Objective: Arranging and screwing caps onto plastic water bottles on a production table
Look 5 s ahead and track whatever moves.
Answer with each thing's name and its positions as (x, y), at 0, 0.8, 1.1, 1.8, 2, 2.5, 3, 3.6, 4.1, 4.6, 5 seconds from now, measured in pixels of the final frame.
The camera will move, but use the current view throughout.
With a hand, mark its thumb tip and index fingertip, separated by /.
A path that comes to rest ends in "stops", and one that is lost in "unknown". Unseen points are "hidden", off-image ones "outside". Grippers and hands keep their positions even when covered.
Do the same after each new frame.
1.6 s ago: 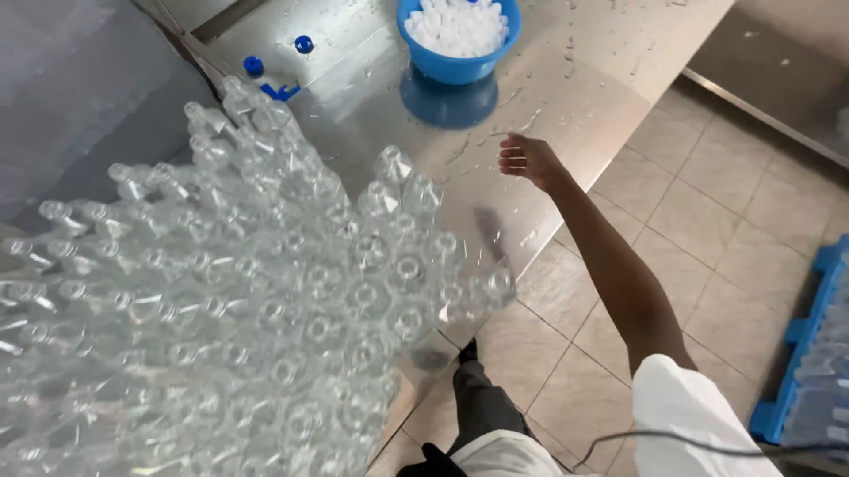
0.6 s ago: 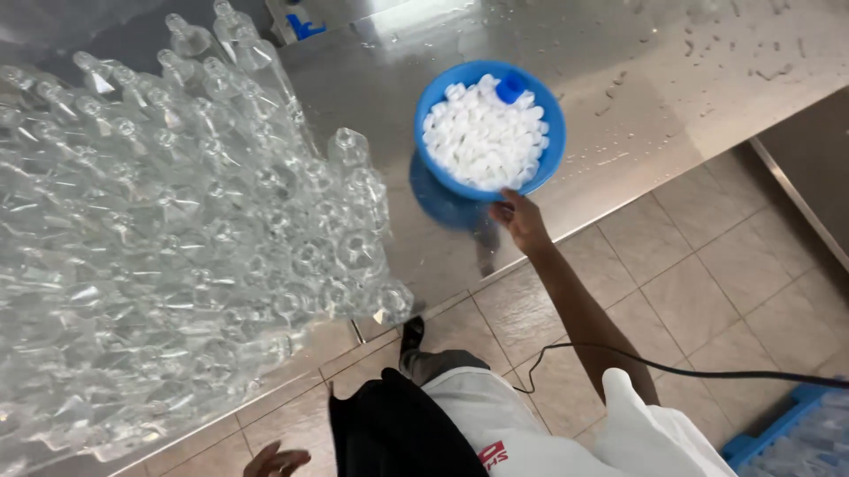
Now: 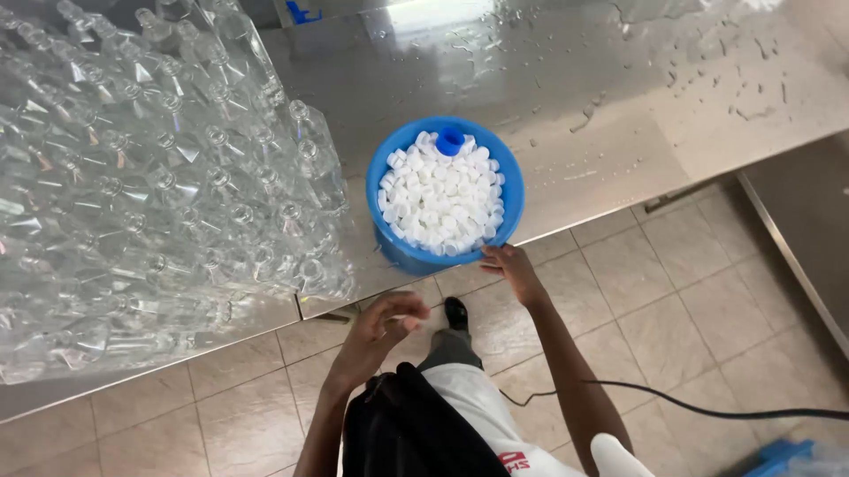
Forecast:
blue bowl of white caps: (444, 192) (460, 161) (452, 166) (449, 172) (448, 171) (448, 185) stops
handful of white caps: hidden hidden hidden (452, 139) (447, 151) (452, 155) (441, 160) (187, 393) outside outside outside
white bottle cap: hidden hidden hidden hidden hidden hidden hidden (214, 404) (73, 453) outside outside
left hand: (417, 320)/(422, 303) (495, 177)/(477, 157) (489, 168)/(469, 154) (460, 127)/(459, 136) (437, 121)/(445, 128) (435, 131)/(447, 131) (415, 136)/(438, 138) (124, 402)/(153, 373) outside outside outside
right hand: (483, 247)/(479, 247) (528, 161)/(519, 164) (520, 154)/(520, 161) (523, 154)/(520, 163) (522, 156)/(522, 164) (529, 130)/(540, 123) (470, 170)/(463, 131) (230, 408)/(211, 392) (82, 455)/(73, 439) outside outside

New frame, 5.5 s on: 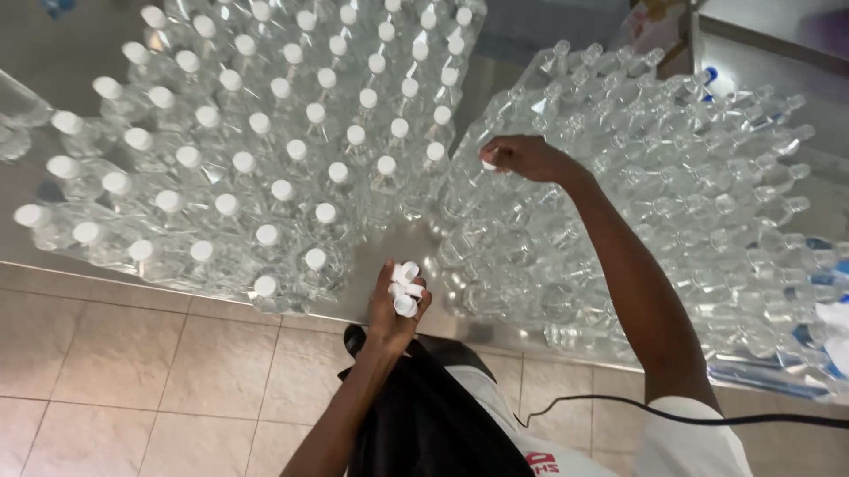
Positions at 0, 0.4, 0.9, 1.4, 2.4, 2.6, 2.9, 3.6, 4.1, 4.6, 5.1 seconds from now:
handful of white caps: (406, 288) (424, 269) (443, 260) (439, 265) (434, 262) (434, 255) (440, 248) (440, 264) (397, 282) (399, 278) (410, 278)
white bottle cap: hidden hidden hidden (487, 202) (489, 123) (491, 125) (490, 120) stops
white bottle cap: hidden hidden hidden hidden hidden hidden hidden (481, 210) (523, 151) stops
left hand: (391, 261)/(407, 268) (413, 239)/(429, 245) (432, 225)/(457, 237) (426, 231)/(450, 244) (433, 236)/(445, 235) (433, 229)/(449, 227) (440, 223)/(453, 218) (452, 235)/(456, 226) (401, 255)/(403, 251) (405, 253)/(410, 245) (411, 251)/(419, 246)
right hand: (490, 161)/(484, 154) (488, 162)/(483, 159) (459, 244)/(448, 234) (496, 215)/(488, 191) (491, 114)/(475, 121) (491, 117)/(479, 125) (491, 116)/(485, 106) (482, 222)/(474, 201) (518, 161)/(514, 142) (519, 153)/(513, 151) (516, 151)/(508, 153)

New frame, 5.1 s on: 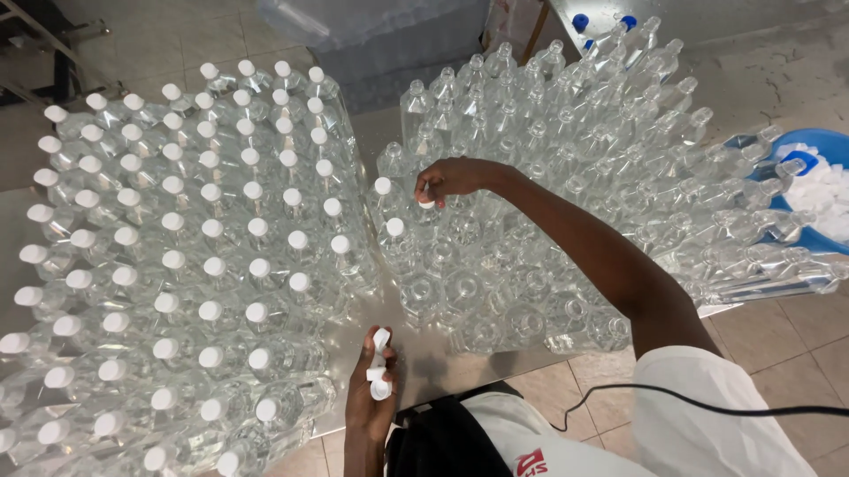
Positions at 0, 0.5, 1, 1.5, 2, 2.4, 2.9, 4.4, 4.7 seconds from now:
handful of white caps: (379, 367) (388, 356) (374, 368) (369, 375) (376, 367) (388, 357) (391, 358) (421, 370) (417, 385)
white bottle cap: hidden (391, 324) (397, 151) (390, 148) (392, 146) stops
white bottle cap: hidden hidden hidden hidden hidden (384, 330) (440, 161) (434, 157) (432, 156)
left hand: (366, 343)/(376, 330) (404, 332)/(382, 340) (353, 337)/(361, 342) (350, 351)/(363, 344) (365, 341)/(372, 327) (364, 331)/(385, 323) (380, 329)/(392, 318) (406, 342)/(417, 334) (406, 355)/(414, 345)
right hand: (421, 200)/(418, 202) (388, 322)/(385, 314) (391, 148)/(389, 148) (384, 141)/(386, 144) (386, 140)/(390, 140) (395, 348)/(381, 327) (437, 171)/(432, 152) (433, 152)/(428, 162) (429, 148)/(425, 155)

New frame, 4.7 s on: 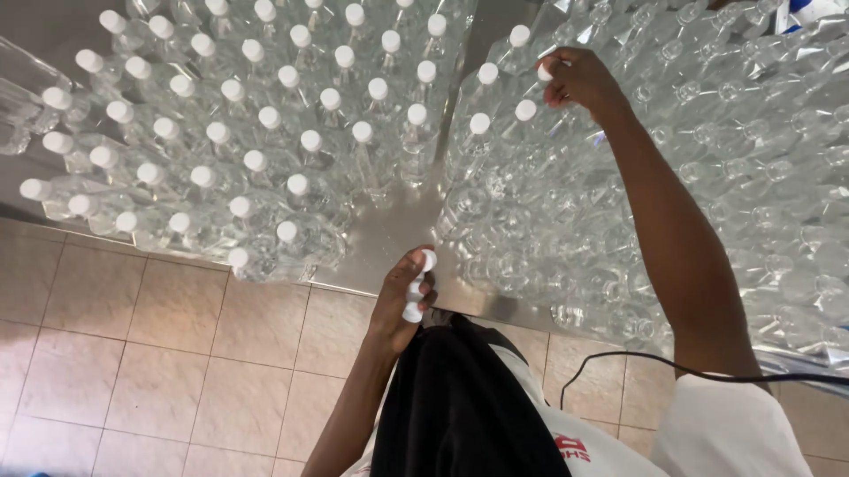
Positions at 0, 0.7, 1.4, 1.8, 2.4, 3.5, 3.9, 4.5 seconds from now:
handful of white caps: (418, 288) (415, 273) hidden hidden (390, 341) (455, 299) (416, 296) (426, 298)
white bottle cap: (427, 260) (438, 246) (475, 184) (471, 197) (477, 192) stops
white bottle cap: hidden hidden hidden hidden hidden (502, 215) (552, 140) (548, 146)
left hand: (420, 257)/(431, 252) (451, 255)/(436, 233) unknown
right hand: (546, 61)/(537, 69) (444, 239)/(438, 233) (471, 186)/(470, 169) (467, 205)/(463, 190) (474, 196)/(468, 195) (507, 229)/(502, 200) (545, 149)/(541, 137) (545, 148)/(542, 140)

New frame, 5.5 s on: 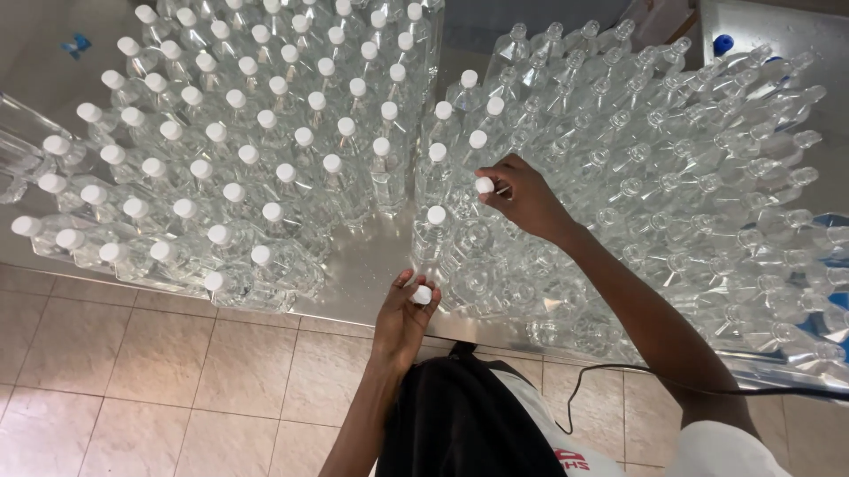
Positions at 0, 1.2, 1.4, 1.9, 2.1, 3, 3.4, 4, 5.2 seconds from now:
handful of white caps: (421, 294) (430, 277) (436, 272) (435, 268) (429, 281) hidden hidden hidden hidden
white bottle cap: (436, 215) (436, 215) (436, 215) (436, 215) (436, 215) (436, 215) (436, 215) (436, 215) (372, 209)
white bottle cap: (484, 186) (467, 190) stops
white bottle cap: hidden hidden (440, 271) (480, 223) (472, 233) stops
white bottle cap: hidden hidden hidden (435, 268) (428, 281) (470, 272) stops
clear plastic water bottle: (431, 238) (431, 238) (431, 238) (431, 238) (431, 238) (431, 238) (431, 238) (431, 238) (384, 281)
left hand: (417, 284)/(412, 275) (422, 279)/(428, 267) (439, 273)/(437, 266) (441, 265)/(446, 249) (439, 280)/(439, 256) (479, 281)/(476, 259) (478, 286)/(469, 267) (432, 255)/(404, 225) (377, 268)/(403, 274)
right hand: (484, 196)/(480, 172) (464, 196)/(463, 187) (459, 193)/(454, 177) (481, 241)/(476, 219) (474, 242)/(468, 227) (472, 225)/(478, 214) (472, 283)/(474, 270) (476, 279)/(481, 262) (458, 253)/(456, 246)

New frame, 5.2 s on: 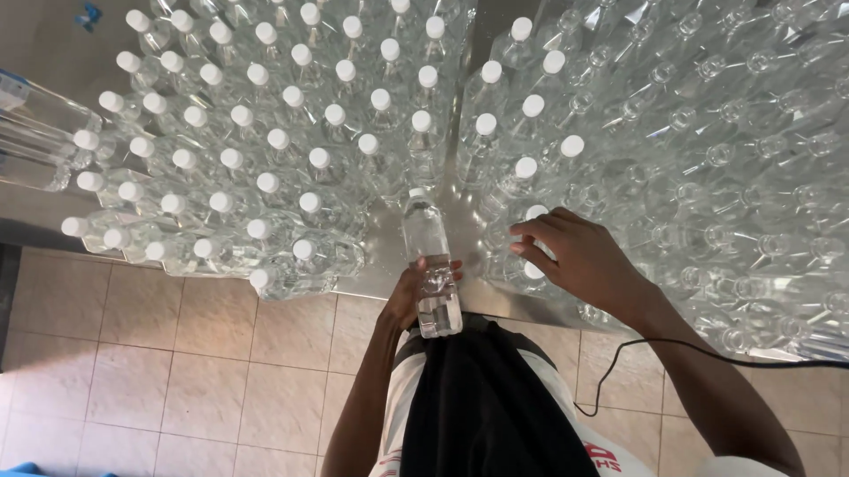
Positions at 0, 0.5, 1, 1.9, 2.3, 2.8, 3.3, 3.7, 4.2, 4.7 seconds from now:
white bottle cap: (486, 123) (486, 123) (486, 123) (486, 123) (486, 123) (466, 156) (442, 198) (430, 177) (429, 186) (454, 199)
white bottle cap: (418, 193) (432, 202) (451, 234) (468, 189) (359, 221) (346, 186) stops
clear plastic water bottle: (431, 265) (416, 274) (413, 291) (430, 253) (367, 245) (355, 215) stops
clear plastic water bottle: (475, 160) (475, 160) (475, 160) (475, 160) (475, 160) (467, 162) (432, 234) (438, 248) (434, 261) (433, 268)
left hand: (425, 255)/(450, 256) (428, 288)/(437, 258) (412, 320)/(433, 286) (452, 274)/(412, 235) (405, 238)/(376, 242) (402, 227)/(390, 232) (448, 279)/(415, 207) (448, 263)/(445, 249) (448, 276)/(443, 263) (436, 302)/(435, 260)
right hand: (518, 246)/(515, 236) (443, 212)/(415, 198) (456, 233)/(502, 243) (477, 189)/(483, 190) (355, 226)/(360, 210) (469, 139)/(489, 112) (431, 216)/(441, 192) (470, 171)/(477, 135) (459, 185)/(459, 172) (457, 207)/(450, 195)

